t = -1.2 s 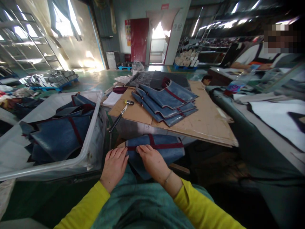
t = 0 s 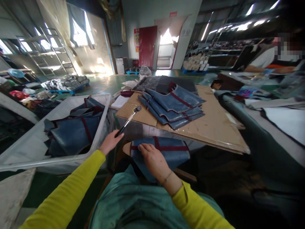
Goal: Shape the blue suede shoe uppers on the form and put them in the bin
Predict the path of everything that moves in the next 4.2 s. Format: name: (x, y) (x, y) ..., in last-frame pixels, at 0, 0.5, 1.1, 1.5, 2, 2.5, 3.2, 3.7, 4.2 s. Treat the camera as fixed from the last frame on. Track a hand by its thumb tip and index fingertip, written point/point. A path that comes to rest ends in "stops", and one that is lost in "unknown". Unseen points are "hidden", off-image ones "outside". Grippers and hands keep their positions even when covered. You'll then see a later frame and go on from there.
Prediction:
blue suede shoe upper with red stripe: (158, 153) (157, 156) (158, 156) (157, 155) (156, 158) (156, 157) (158, 161) (157, 157) (157, 157)
hammer with black grip: (129, 121) (126, 150) (137, 147) (147, 145) (151, 153) (158, 152) (176, 151) (148, 148) (130, 113)
small white scraper tool: hidden hidden hidden hidden hidden hidden (171, 163) (168, 157) (157, 156)
left hand: (123, 134)/(123, 133) (119, 164)/(119, 165) (122, 169)/(123, 159) (132, 166)/(134, 156) (134, 166)/(136, 158) (144, 161)/(144, 155) (161, 157)/(160, 151) (130, 169)/(133, 158) (124, 123)/(123, 120)
right hand: (144, 154)/(138, 147) (162, 156)/(155, 148) (172, 168)/(165, 157) (173, 169)/(166, 157) (174, 169)/(167, 158) (175, 169)/(168, 158) (176, 169)/(169, 158) (173, 165)/(169, 153) (160, 156)/(157, 149)

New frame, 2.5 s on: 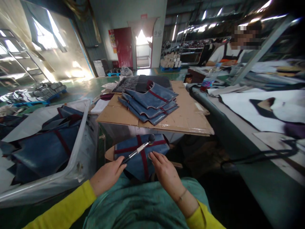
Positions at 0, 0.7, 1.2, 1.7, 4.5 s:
blue suede shoe upper with red stripe: (142, 155) (144, 159) (143, 156) (145, 156) (34, 124)
hammer with black grip: (137, 151) (152, 147) (126, 150) (108, 117) (108, 120)
small white scraper tool: hidden (152, 158) (149, 154) (139, 155) (159, 122)
left hand: (125, 163)/(126, 157) (141, 155)/(141, 150) (111, 175)/(115, 163) (103, 128)/(102, 125) (77, 95)/(75, 89)
right hand: (157, 164)/(150, 154) (157, 164)/(150, 155) (154, 161)/(150, 150) (142, 155)/(138, 148) (158, 123)/(156, 124)

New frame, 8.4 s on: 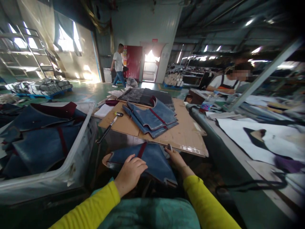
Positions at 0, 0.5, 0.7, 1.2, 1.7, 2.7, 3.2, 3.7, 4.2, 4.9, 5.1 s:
blue suede shoe upper with red stripe: (144, 159) (143, 156) (142, 158) (141, 161) (142, 169) (135, 164) (136, 161) (137, 162) (137, 162) (138, 167) (138, 166)
small white scraper tool: (170, 148) (174, 130) (174, 132) (173, 138) (174, 154) (169, 172) (174, 162) (165, 153) (155, 154) (142, 157) (141, 156)
brown cardboard sheet: (177, 131) (179, 122) (173, 125) stops
left hand: (142, 169)/(150, 168) (143, 165)/(149, 164) (141, 169)/(148, 167) (141, 153)/(145, 152) (149, 156)/(148, 144) (154, 158)/(156, 159) (160, 158)/(162, 155) (157, 159)/(159, 155) (148, 161)/(152, 155) (134, 170)/(137, 160) (133, 167)/(136, 157)
right hand: (164, 148)/(163, 148) (169, 130)/(166, 134) unknown

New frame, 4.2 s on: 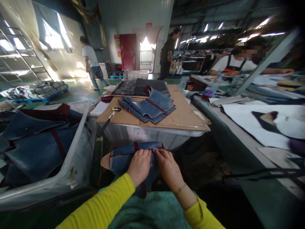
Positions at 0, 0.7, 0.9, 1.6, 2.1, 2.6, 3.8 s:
blue suede shoe upper with red stripe: (137, 160) (138, 167) (138, 166) (139, 167) (137, 163) (134, 164) (138, 163)
small white scraper tool: (156, 151) (141, 155) (141, 155) (140, 155) hidden hidden hidden
left hand: (149, 159)/(152, 152) (134, 171)/(137, 159) (133, 167)/(135, 156) (135, 159)/(138, 158) (133, 162)/(137, 155) (122, 166)/(125, 157) (110, 168)/(113, 161)
right hand: (161, 159)/(153, 150) (146, 159)/(141, 154) (144, 158)/(139, 155) (142, 156)/(139, 156) (140, 155)/(135, 152) (129, 160)/(125, 155) (144, 160)/(139, 155)

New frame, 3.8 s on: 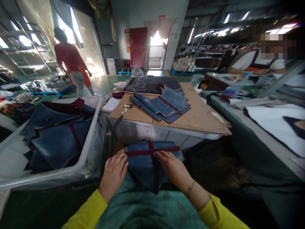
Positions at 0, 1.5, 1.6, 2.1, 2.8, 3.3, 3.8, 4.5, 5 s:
hammer with black grip: (121, 117) (148, 159) (150, 154) (137, 150) (140, 158) (124, 112) (122, 113) stops
small white scraper tool: hidden hidden hidden hidden hidden (177, 154) (154, 161) (153, 164) (165, 156)
left hand: (126, 165)/(128, 158) (131, 169)/(132, 166) (131, 167)/(132, 163) (119, 177)/(123, 166) (119, 178)/(121, 165) (117, 122)/(116, 119) (148, 159)/(154, 153) (147, 159)/(154, 156) (155, 157)/(157, 150)
right hand: (161, 159)/(154, 154) (181, 164)/(176, 153) (181, 164)/(176, 153) (183, 163)/(176, 153) (181, 161)/(176, 153) (180, 158)/(177, 152) (161, 162)/(152, 154) (160, 161)/(152, 156) (174, 156)/(166, 148)

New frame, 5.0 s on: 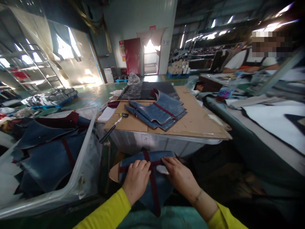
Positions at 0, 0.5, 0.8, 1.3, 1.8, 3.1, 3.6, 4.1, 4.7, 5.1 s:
blue suede shoe upper with red stripe: (151, 176) (154, 173) (148, 157) (100, 151) (55, 146) stops
blue suede shoe upper with red stripe: (161, 108) (161, 108) (161, 108) (161, 108) (161, 108) (175, 68) (149, 103) (121, 132) (150, 172) (151, 173)
small white scraper tool: (162, 170) (182, 161) (133, 174) (121, 161) (161, 136) hidden hidden hidden (189, 149) (173, 151)
left hand: (150, 172)/(152, 163) (154, 184)/(148, 164) (131, 196)/(114, 165) unknown
right hand: (172, 169)/(162, 160) (174, 160)/(173, 160) (120, 176)/(118, 177) (119, 158)/(104, 146) (162, 137)/(157, 133) (191, 111)/(182, 109) (186, 140)/(182, 132) unknown

